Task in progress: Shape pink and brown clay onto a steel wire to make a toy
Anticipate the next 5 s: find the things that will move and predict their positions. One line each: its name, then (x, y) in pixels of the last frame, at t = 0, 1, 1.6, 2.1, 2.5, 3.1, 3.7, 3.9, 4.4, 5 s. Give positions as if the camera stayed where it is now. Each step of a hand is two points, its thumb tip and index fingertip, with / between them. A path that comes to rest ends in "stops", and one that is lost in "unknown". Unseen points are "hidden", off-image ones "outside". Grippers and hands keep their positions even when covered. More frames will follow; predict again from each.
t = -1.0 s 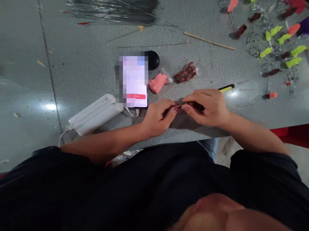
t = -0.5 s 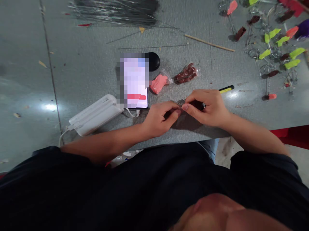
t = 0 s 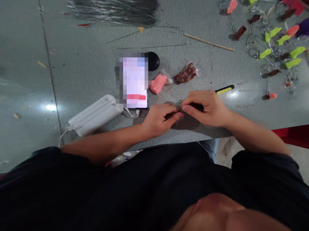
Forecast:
thin steel wire piece: (180, 107) (179, 110) (180, 112) (178, 111) (182, 115) (182, 111) (183, 106) (182, 106) stops
left hand: (184, 113)/(177, 119) (184, 118)/(177, 119) (181, 119)/(178, 121) (183, 115)/(174, 121) (188, 120)/(177, 123) (185, 111)/(181, 116) (187, 116)/(182, 116) (184, 111)/(180, 114) (182, 109)/(175, 112) (183, 107)/(174, 108)
right hand: (183, 108)/(185, 112) (181, 115)/(184, 119) (180, 115)/(185, 120) (182, 111)/(177, 112) (183, 115)/(182, 119) (185, 106)/(188, 111) (189, 99)/(191, 105) (188, 100)/(189, 106) (185, 102)/(186, 107) (185, 101)/(185, 105)

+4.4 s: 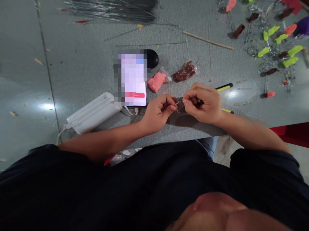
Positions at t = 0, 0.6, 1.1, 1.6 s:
thin steel wire piece: (180, 106) (180, 104) (180, 111) (182, 115)
left hand: (181, 107)/(174, 110) (182, 104)/(173, 105) (182, 106)/(171, 107) (184, 115)/(170, 107)
right hand: (184, 100)/(185, 104) (184, 99)/(184, 103) (181, 104)/(180, 107) (179, 108)/(179, 111)

